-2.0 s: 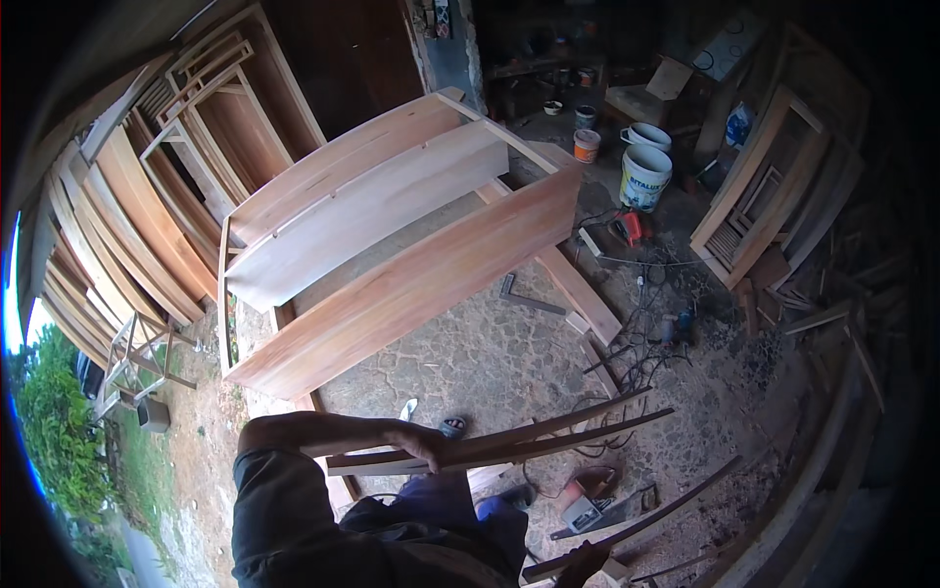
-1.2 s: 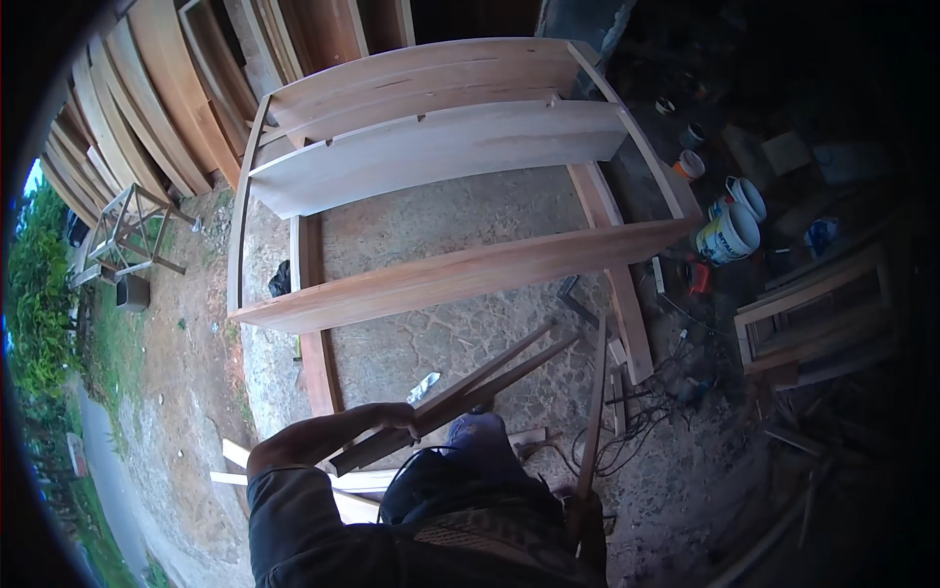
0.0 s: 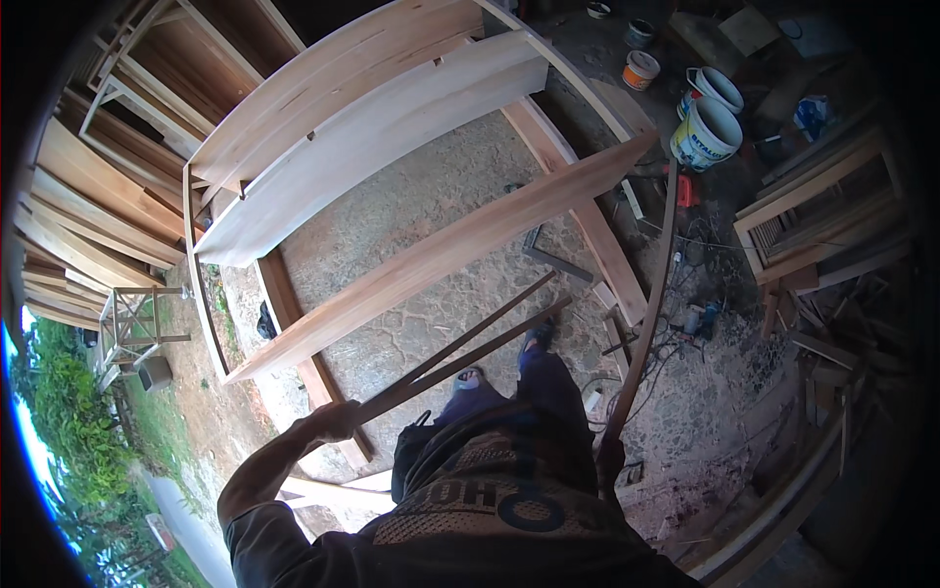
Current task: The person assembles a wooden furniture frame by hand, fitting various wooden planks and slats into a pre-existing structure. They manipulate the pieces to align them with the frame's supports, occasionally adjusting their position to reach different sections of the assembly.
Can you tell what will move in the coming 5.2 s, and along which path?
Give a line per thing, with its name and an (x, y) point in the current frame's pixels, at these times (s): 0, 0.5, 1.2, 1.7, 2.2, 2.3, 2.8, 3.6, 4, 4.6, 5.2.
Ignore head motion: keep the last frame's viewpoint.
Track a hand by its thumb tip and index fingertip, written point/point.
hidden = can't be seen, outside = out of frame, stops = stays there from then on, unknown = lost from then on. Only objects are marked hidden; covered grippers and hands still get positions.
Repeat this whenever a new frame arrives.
long thin wooden slat: (646, 338) (757, 219) (583, 160) (517, 161) (518, 151) (524, 147) (516, 116) (519, 90) stops
long thin wooden slat: (426, 367) (490, 332) (322, 222) (303, 266) (306, 277) (305, 273) (293, 266) (279, 229) stops
long thin wooden slat: (445, 373) (523, 340) (366, 220) (329, 256) (327, 267) (325, 263) (311, 261) (316, 215) stops
left hand: (352, 430)/(356, 416) (366, 430)/(377, 397) (355, 363)/(340, 340) (357, 344)/(348, 331) (366, 345)/(359, 340) (364, 345)/(356, 341) (339, 351)/(334, 351) (365, 277)/(367, 290) (366, 276)/(370, 292) (369, 274)/(376, 289) (380, 269)/(386, 283)
right hand: (602, 441)/(606, 445) (720, 331)/(716, 338) (568, 290)/(575, 293) (526, 246)/(532, 249) (547, 226)/(550, 229) (560, 223)/(566, 223) (549, 195)/(548, 169) (487, 206)/(499, 212) (498, 216)/(501, 215) (492, 212)/(503, 215) (543, 117)/(552, 115)

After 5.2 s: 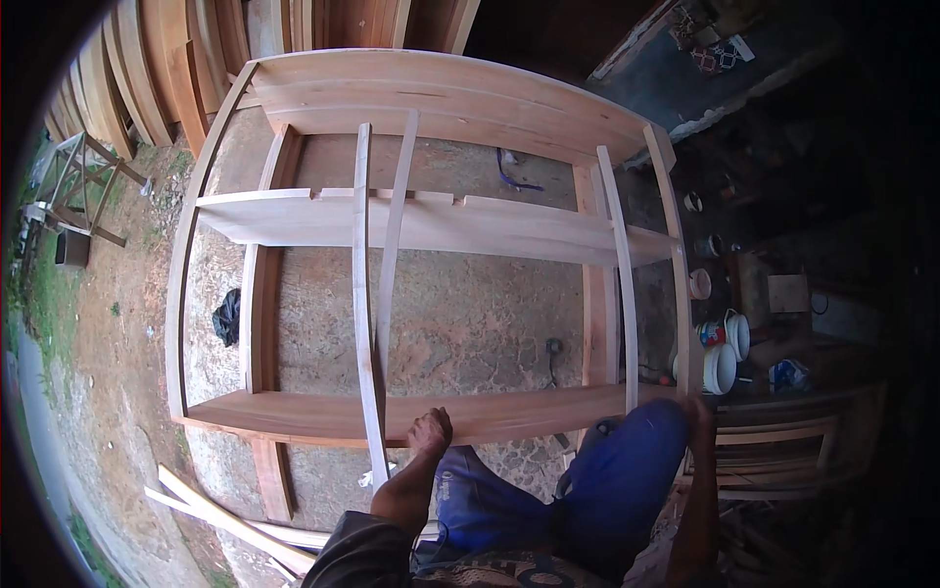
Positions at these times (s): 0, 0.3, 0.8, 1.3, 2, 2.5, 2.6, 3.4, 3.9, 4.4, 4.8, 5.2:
long thin wooden slat: (627, 301) (627, 301) (627, 301) (627, 301) (627, 301) (627, 301) (627, 301) (627, 301) (627, 301) (627, 301) (546, 281) (557, 302)
left hand: (443, 410)/(437, 421) (446, 407)/(441, 417) (426, 290)/(428, 298) (406, 217)/(404, 232) (413, 217)/(414, 233) (414, 224)/(418, 241) (414, 223)/(419, 240) (409, 222)/(407, 235) (400, 217)/(404, 222) (415, 237)/(399, 259) (501, 242)/(482, 247) (492, 256)/(473, 259)
right hand: (685, 405)/(686, 398) (662, 394)/(665, 383) (554, 245)/(557, 218) (538, 235)/(534, 225) (542, 238)/(537, 227) (543, 239)/(537, 229) (543, 239)/(537, 229) (539, 240)/(538, 232) (530, 241)/(529, 234) (612, 324)/(633, 312) (573, 316)/(581, 317) (578, 327)/(585, 325)

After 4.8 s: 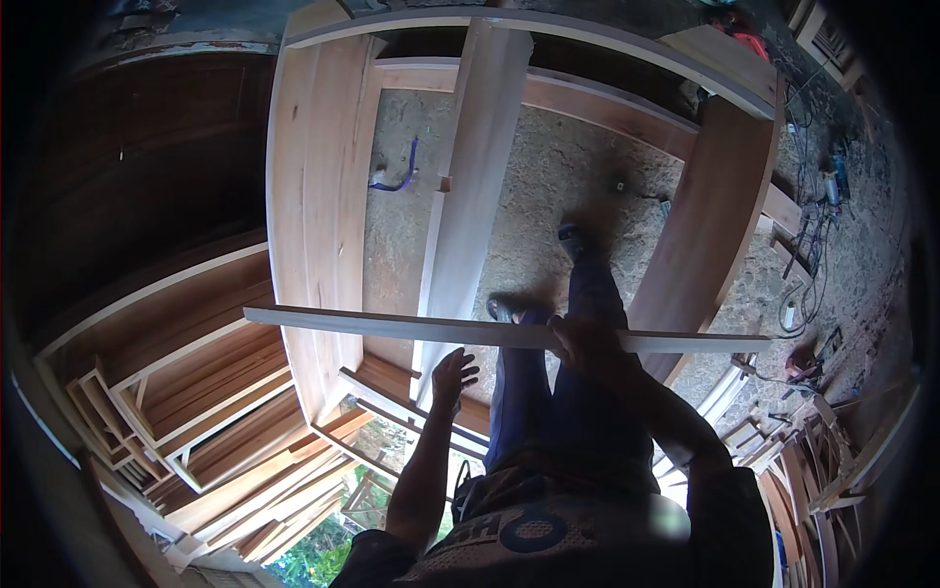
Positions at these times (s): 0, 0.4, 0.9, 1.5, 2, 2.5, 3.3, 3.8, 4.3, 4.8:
long thin wooden slat: (507, 335) (541, 303) (568, 227) (530, 219) (441, 205) stops
long thin wooden slat: (429, 434) (429, 434) (429, 434) (469, 438) (469, 450) (457, 484) (439, 473) (434, 475) (441, 479) (449, 484)
long thin wooden slat: (426, 416) (426, 416) (426, 416) (426, 416) (461, 454) (452, 487) (429, 475) (417, 471) (426, 471) (436, 476)
left hand: (460, 352)/(465, 351) (472, 370)/(474, 369) (490, 399)/(494, 398) (518, 433)/(489, 454) (508, 451)/(501, 457) (490, 482)/(484, 488) (459, 468)/(463, 474) (467, 475)/(469, 482) (474, 478)/(474, 485) (478, 483)/(477, 488)
right hand: (552, 344)/(561, 328) (574, 318)/(579, 298) (597, 250)/(602, 223) (610, 247)/(595, 213) (574, 305)/(547, 272) (519, 327)/(488, 303) (436, 399)/(425, 389) (432, 402)/(429, 400) (428, 405)/(426, 402) (431, 410)/(426, 404)

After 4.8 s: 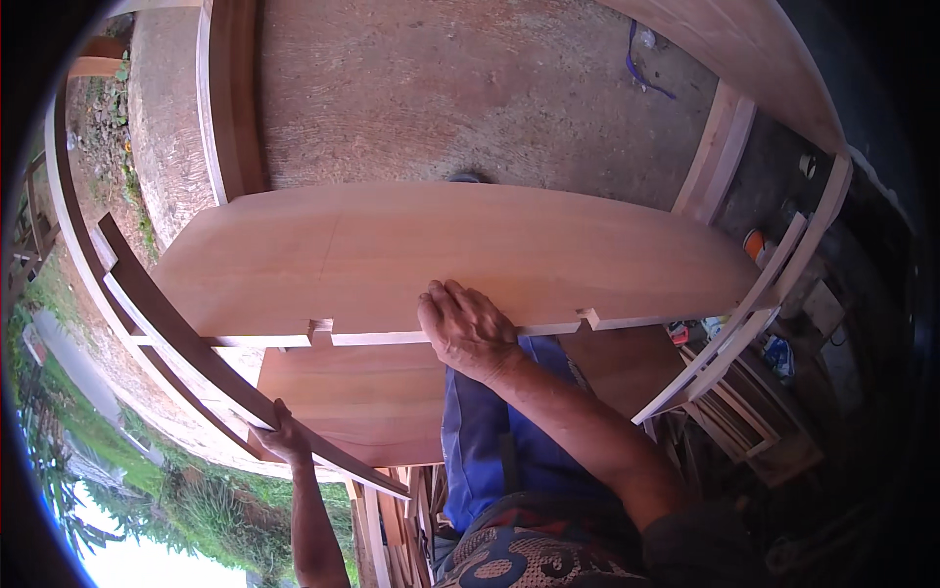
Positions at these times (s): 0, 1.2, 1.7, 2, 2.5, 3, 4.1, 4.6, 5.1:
left hand: (277, 402)/(260, 403) (275, 399)/(258, 403) (270, 391)/(237, 398) (350, 338)/(324, 311) (387, 250)/(371, 249) (357, 240)/(335, 247) (654, 288)/(642, 283) (658, 289)/(648, 283) (646, 279)/(634, 270)
right hand: (437, 316)/(437, 299) (433, 314)/(435, 298) (417, 311)/(423, 302) (404, 302)/(410, 290) (543, 303)/(552, 280) (687, 262)/(684, 274) (680, 272)/(680, 288) (682, 273)/(681, 289) (687, 267)/(681, 277)

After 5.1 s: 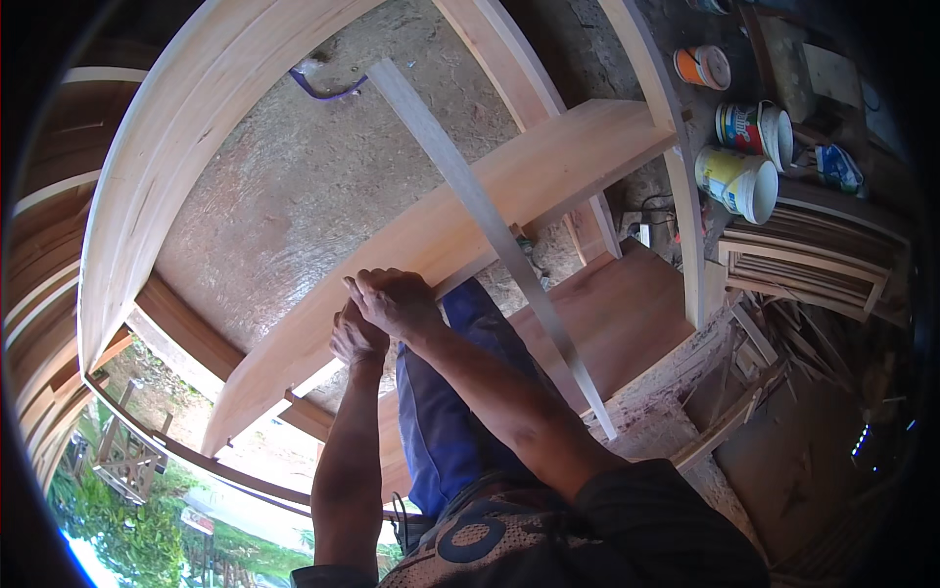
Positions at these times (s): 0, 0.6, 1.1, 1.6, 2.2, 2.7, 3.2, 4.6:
long thin wooden slat: (495, 228) (514, 253) (552, 258) (541, 227) (516, 223) (512, 219) (541, 218) (426, 334)
long thin wooden slat: (235, 476) (235, 476) (235, 476) (235, 476) (235, 476) (235, 476) (235, 476) (295, 492)
long thin wooden slat: (228, 470) (228, 470) (228, 470) (228, 470) (228, 470) (228, 470) (228, 470) (286, 495)
left hand: (375, 304)/(361, 305) (359, 283)/(361, 290) (363, 284)/(365, 288) (363, 285)/(365, 291) (363, 287)/(366, 294) (373, 286)/(372, 294) (373, 284)/(376, 290) (326, 489)/(313, 501)
right hand: (352, 284)/(371, 290) (545, 348)/(573, 327) (564, 312)/(567, 295) (552, 299)/(557, 291) (532, 280)/(544, 268) (532, 280)/(548, 268) (550, 268)/(565, 250) (399, 308)/(381, 279)

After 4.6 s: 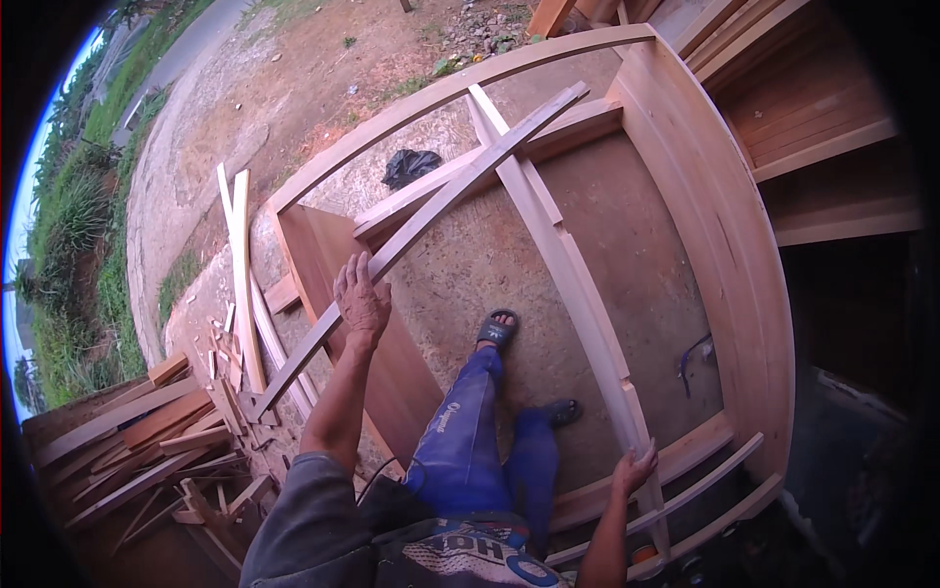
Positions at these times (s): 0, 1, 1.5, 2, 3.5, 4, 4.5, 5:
long thin wooden slat: (676, 503) (676, 503) (676, 503) (676, 503) (666, 551) (640, 556) (648, 586) (648, 586)
long thin wooden slat: (404, 240) (421, 232) (431, 221) (478, 193) (694, 449) (795, 436) (791, 470) (802, 537)
long thin wooden slat: (419, 232) (445, 239) (475, 214) stops
left hand: (387, 286)/(370, 255) (415, 300)/(406, 278) (408, 271)/(398, 260) (410, 280)/(422, 244) (675, 436)/(684, 414) (798, 479)/(809, 466) (822, 490)/(821, 476) (812, 514)/(804, 503)
right hand: (634, 455)/(657, 448) (614, 453)/(634, 445) (600, 451)/(619, 443) (586, 459)/(603, 455) (612, 553)/(613, 560) (585, 561)/(586, 570) (647, 535)/(664, 534) (662, 537)/(678, 541)

